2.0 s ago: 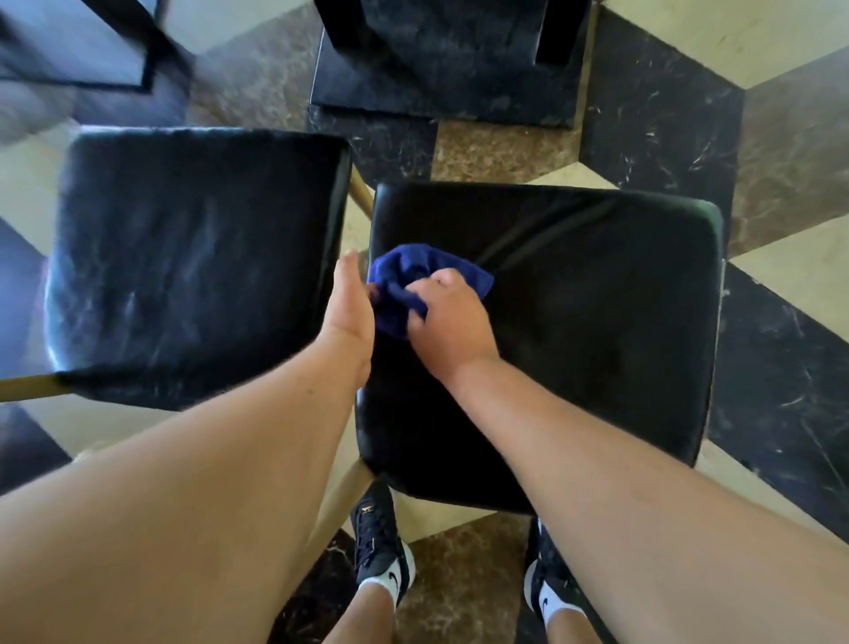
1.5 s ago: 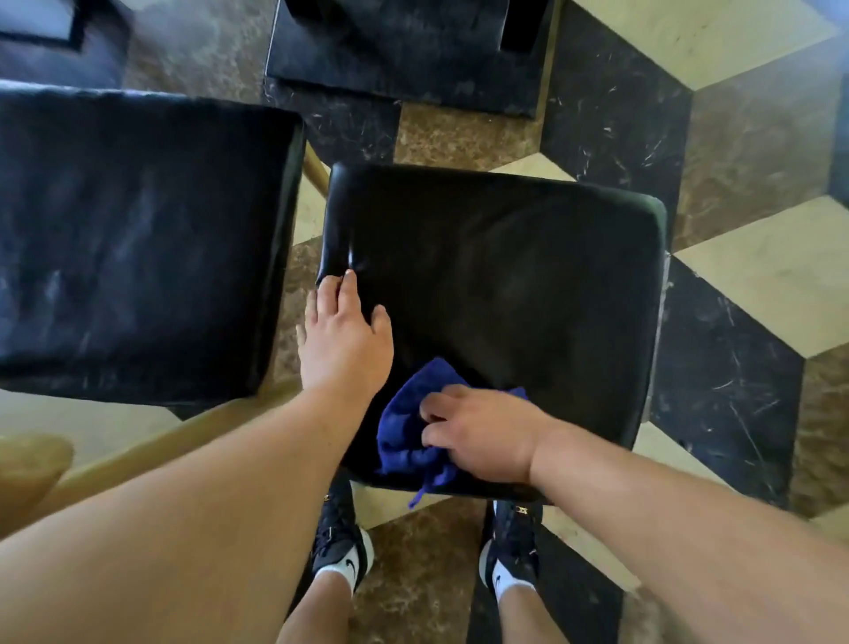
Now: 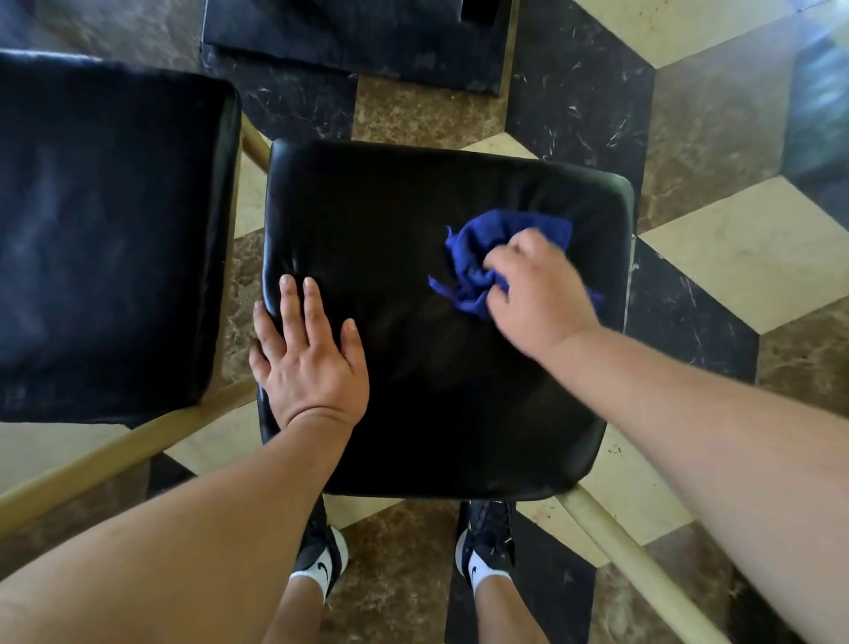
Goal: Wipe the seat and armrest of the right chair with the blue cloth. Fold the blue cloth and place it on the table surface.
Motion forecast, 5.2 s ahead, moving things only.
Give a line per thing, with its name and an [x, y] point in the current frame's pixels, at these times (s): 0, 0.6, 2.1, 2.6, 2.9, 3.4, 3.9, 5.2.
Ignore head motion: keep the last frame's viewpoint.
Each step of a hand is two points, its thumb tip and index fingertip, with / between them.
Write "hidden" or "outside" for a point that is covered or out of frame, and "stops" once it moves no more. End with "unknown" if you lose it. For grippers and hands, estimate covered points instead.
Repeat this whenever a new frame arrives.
blue cloth: [499, 255] [430, 347] hidden hidden hidden hidden hidden hidden
left hand: [341, 322]/[297, 285] [353, 344]/[314, 289] unknown
right hand: [503, 284]/[495, 273] [458, 317]/[440, 317] unknown

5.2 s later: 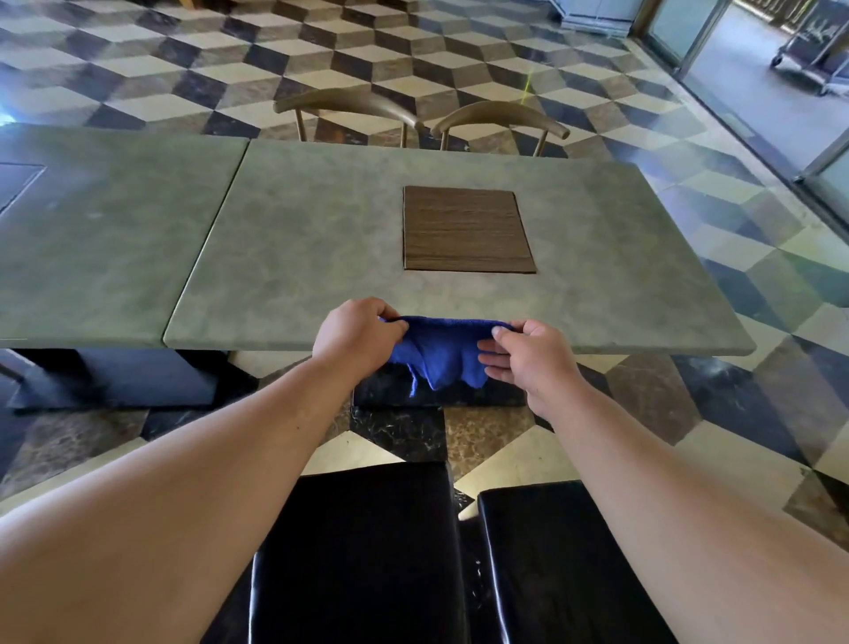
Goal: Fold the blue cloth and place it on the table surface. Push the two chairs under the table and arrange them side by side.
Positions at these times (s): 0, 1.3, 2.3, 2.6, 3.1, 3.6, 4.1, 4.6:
blue cloth: [443, 351] [448, 315] stops
wooden chair with black seat: [358, 568] [358, 568] [358, 568] [358, 568] [363, 561] [361, 544] [358, 504] [360, 452]
left hand: [402, 322]/[399, 325] [440, 359]/[423, 314] outside/[266, 592] outside outside outside outside [256, 591]/[264, 584]
right hand: [497, 329]/[497, 331] [446, 358]/[451, 316] outside/[359, 596] outside outside outside outside [377, 594]/[385, 588]

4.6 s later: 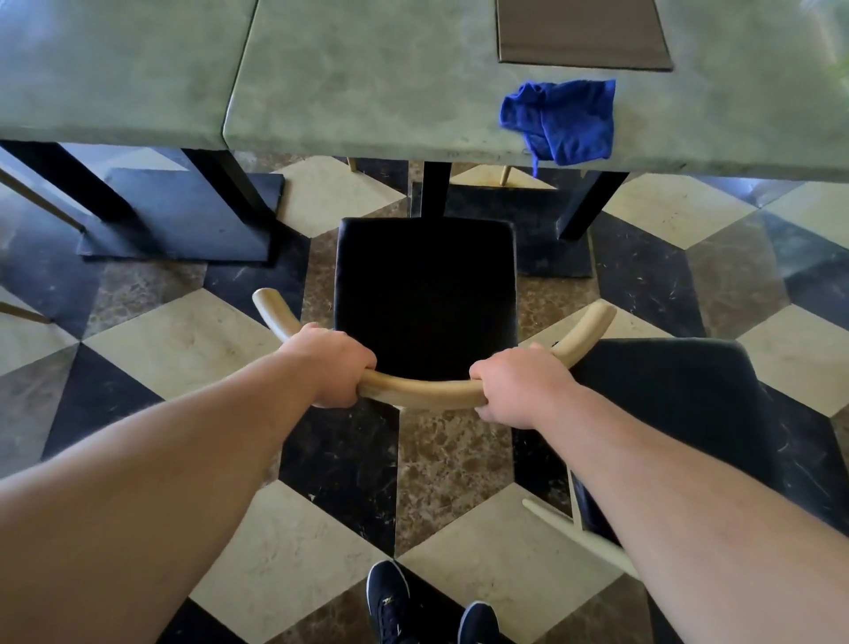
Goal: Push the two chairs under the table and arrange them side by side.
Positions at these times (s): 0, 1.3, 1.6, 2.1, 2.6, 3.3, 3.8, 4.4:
wooden chair with black seat: [677, 432] [677, 432] [677, 432] [677, 432] [677, 432] [677, 432] [674, 442] [660, 392]
wooden chair with black seat: [426, 301] [423, 273] [422, 272] [423, 269] [416, 270] stops
left hand: [352, 388]/[360, 382] [337, 330]/[343, 328] [333, 330]/[338, 329] [394, 375]/[394, 299] [726, 524]/[695, 409] outside outside [776, 571]/[775, 561]
right hand: [475, 401]/[487, 393] [456, 355]/[461, 346] [457, 358]/[461, 347] [459, 382]/[461, 310] [750, 533]/[756, 419] outside outside outside

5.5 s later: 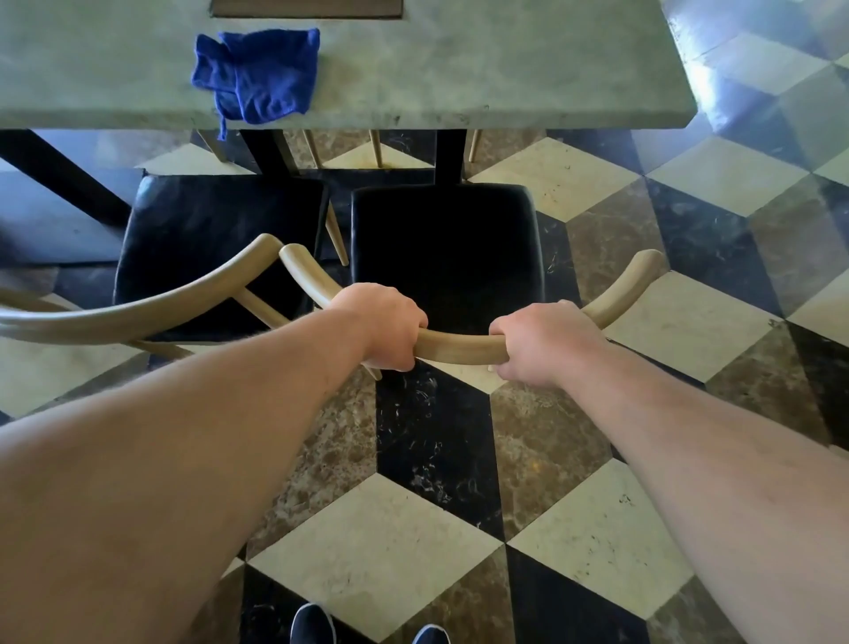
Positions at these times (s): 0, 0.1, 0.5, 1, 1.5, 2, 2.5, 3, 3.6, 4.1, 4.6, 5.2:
wooden chair with black seat: [447, 268] [446, 260] [446, 253] [447, 253] [447, 251] [440, 251] [440, 253] [436, 253] [444, 254] stops
left hand: [407, 356]/[406, 346] [408, 340]/[409, 332] [413, 330]/[411, 321] [412, 331]/[411, 322] [410, 326]/[405, 321] [413, 328]/[412, 308] [249, 293]/[237, 223] [232, 294]/[232, 278] stops
right hand: [496, 358]/[504, 350] [495, 343]/[506, 336] [499, 334]/[507, 325] [500, 337]/[507, 327] [433, 352]/[443, 300] [398, 340]/[420, 300] [409, 334]/[427, 325] [363, 330]/[391, 304] [327, 288]/[335, 265] stops

